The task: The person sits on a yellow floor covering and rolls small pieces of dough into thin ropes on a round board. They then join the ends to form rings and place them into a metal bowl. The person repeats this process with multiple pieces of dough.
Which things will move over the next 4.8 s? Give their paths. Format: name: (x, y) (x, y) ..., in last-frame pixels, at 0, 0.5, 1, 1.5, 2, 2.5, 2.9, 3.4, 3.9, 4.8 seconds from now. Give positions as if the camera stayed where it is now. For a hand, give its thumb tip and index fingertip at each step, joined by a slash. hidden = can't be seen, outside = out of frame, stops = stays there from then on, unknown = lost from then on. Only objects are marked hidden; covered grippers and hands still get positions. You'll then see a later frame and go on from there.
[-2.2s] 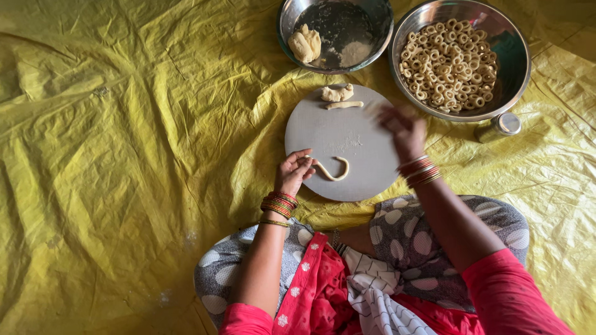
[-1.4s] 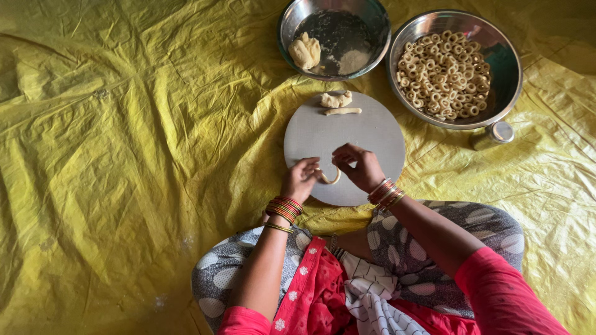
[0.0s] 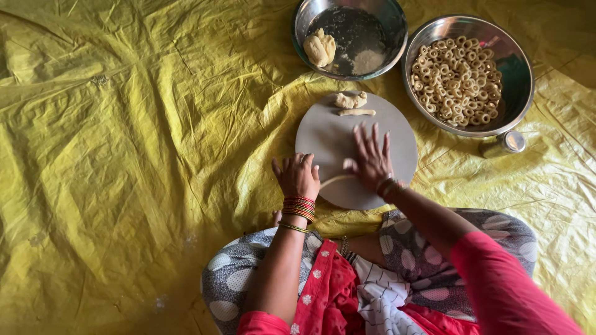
long thin dough rope: (337, 178) (342, 173) (343, 170) (347, 165) (347, 167) (343, 168) (349, 166) (346, 166) stops
left hand: (315, 167)/(311, 156) (318, 168)/(310, 159) (316, 168)/(309, 161) (315, 169)/(309, 161) (315, 171)/(310, 162) (317, 171)/(311, 162) (317, 171)/(311, 163) (316, 172)/(310, 163) (317, 172)/(310, 164) (315, 176)/(309, 168)
right hand: (342, 162)/(357, 127) (342, 152)/(359, 120) (339, 153)/(359, 120) (370, 124)/(394, 100) (348, 152)/(365, 119) (346, 161)/(362, 128) (380, 125)/(406, 104) (348, 156)/(365, 125) (342, 165)/(354, 132) (370, 173)/(373, 170)

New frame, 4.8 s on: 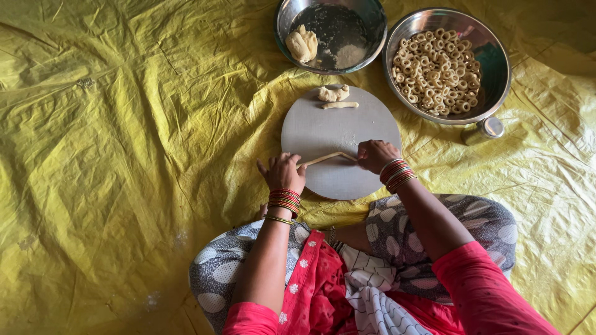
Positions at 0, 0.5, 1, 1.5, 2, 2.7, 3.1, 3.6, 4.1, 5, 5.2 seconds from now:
long thin dough rope: (331, 155) (335, 151) (335, 150) (321, 160) (321, 153) (328, 157) (319, 147) (314, 153) (321, 156) (327, 161) (330, 160)
left hand: (303, 167)/(297, 160) (304, 167)/(298, 160) (321, 154)/(318, 150) (320, 154)/(320, 144) (316, 147)/(321, 141) (318, 155)/(320, 145) (312, 147)/(307, 133) (311, 146)/(306, 133) (309, 151)/(318, 132) (304, 151)/(296, 129) (310, 150)/(295, 131)
right hand: (358, 163)/(361, 160) (375, 133)/(377, 133) (358, 133)/(357, 130) (328, 160)/(323, 151) (336, 158)/(331, 136) (333, 147)/(327, 139) (325, 152)/(321, 140) (319, 158)/(315, 154) (321, 154)/(317, 153) (328, 145)/(324, 140) (335, 141)/(334, 129)

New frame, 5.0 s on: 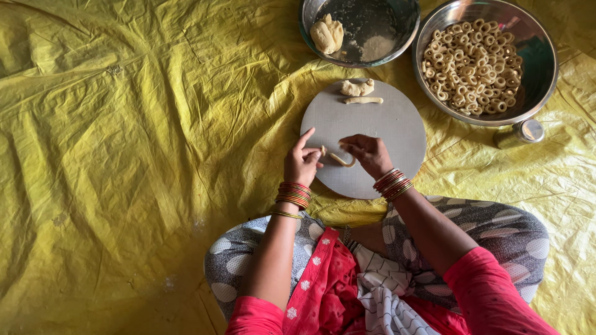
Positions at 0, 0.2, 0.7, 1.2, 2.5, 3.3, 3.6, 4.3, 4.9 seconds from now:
long thin dough rope: (344, 163) (347, 162) (349, 161) (346, 161) (354, 135) (358, 151) (357, 156) (360, 156) (362, 150)
left hand: (320, 152)/(312, 129) (326, 152)/(312, 131) (329, 153)/(323, 138) (317, 142)/(323, 133) (328, 155)/(323, 136) (326, 153)/(321, 141) (324, 159)/(322, 148) (329, 167)/(330, 163) (429, 190)/(407, 159)
right hand: (345, 147)/(342, 141) (353, 143)/(353, 130) (351, 149)/(347, 134) (339, 147)/(330, 137) (338, 153)/(333, 149) (436, 102)/(432, 97) (356, 143)/(366, 140) (403, 121)/(406, 125) (504, 184)/(429, 119)

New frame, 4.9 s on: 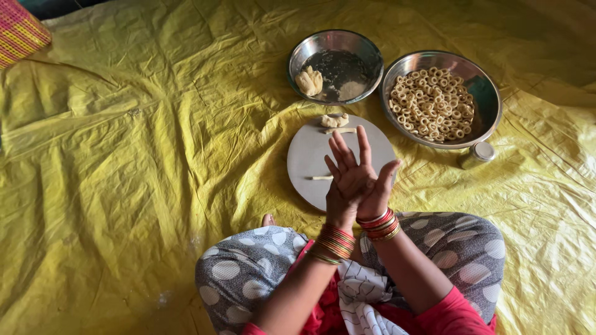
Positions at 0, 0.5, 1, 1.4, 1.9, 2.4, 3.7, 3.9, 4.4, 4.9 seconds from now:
left hand: (370, 184)/(358, 167) (376, 204)/(369, 175) (361, 181)/(354, 161) (341, 201)/(329, 159) (302, 181)/(330, 167) (301, 186)/(328, 179) (290, 178)/(302, 187) (293, 175)/(292, 177) (300, 176)/(308, 164) (307, 165)/(309, 181)
right hand: (403, 161)/(358, 126) (430, 161)/(379, 127) (372, 199)/(378, 146) (332, 228)/(345, 172) (348, 189)/(339, 155) (305, 206)/(312, 160) (285, 207)/(303, 187) (276, 201)/(293, 177) (305, 180)/(305, 167) (312, 192)/(307, 185)

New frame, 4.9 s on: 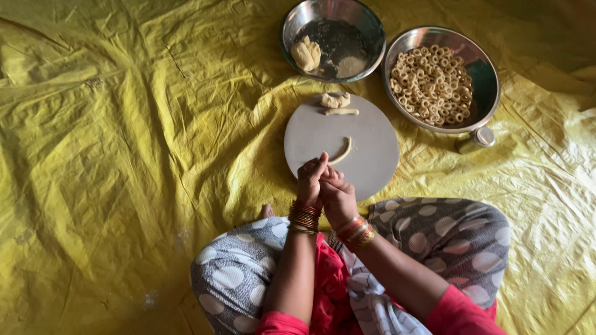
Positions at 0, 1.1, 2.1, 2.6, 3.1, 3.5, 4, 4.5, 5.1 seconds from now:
left hand: (321, 154)/(323, 172) (328, 165)/(341, 152) (341, 166)/(347, 161) (355, 169)/(356, 160) (351, 168)/(352, 157) (346, 165)/(347, 157) (336, 161)/(326, 151) (298, 156)/(279, 147) (329, 170)/(326, 161)
right hand: (321, 182)/(315, 174) (334, 175)/(347, 142) (354, 159)/(337, 146) (357, 164)/(325, 152) (363, 166)/(327, 145) (347, 162)/(338, 143) (349, 154)/(349, 135) (339, 198)/(313, 186) (374, 144)/(393, 139)

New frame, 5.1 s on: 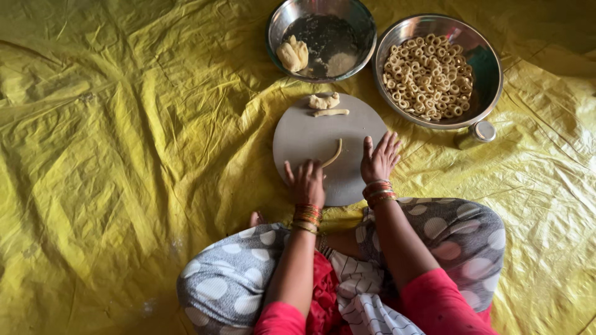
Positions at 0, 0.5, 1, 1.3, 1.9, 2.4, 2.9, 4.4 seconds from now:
long thin dough rope: (331, 160) (304, 165) (261, 173) (279, 168) (306, 171) (305, 170) (304, 165) (291, 169)
left hand: (322, 169)/(318, 160) (301, 162)/(299, 160) (263, 159)/(262, 154) (285, 158)/(287, 153) (299, 174)/(298, 169) (305, 174)/(292, 165) (300, 169)/(294, 169) (299, 160)/(296, 155)
right hand: (368, 138)/(391, 131) (347, 154)/(371, 132) (301, 191)/(303, 161) (297, 210)/(296, 199) (345, 152)/(374, 138) (338, 153)/(376, 136) (336, 153)/(370, 134) (326, 161)/(356, 138)

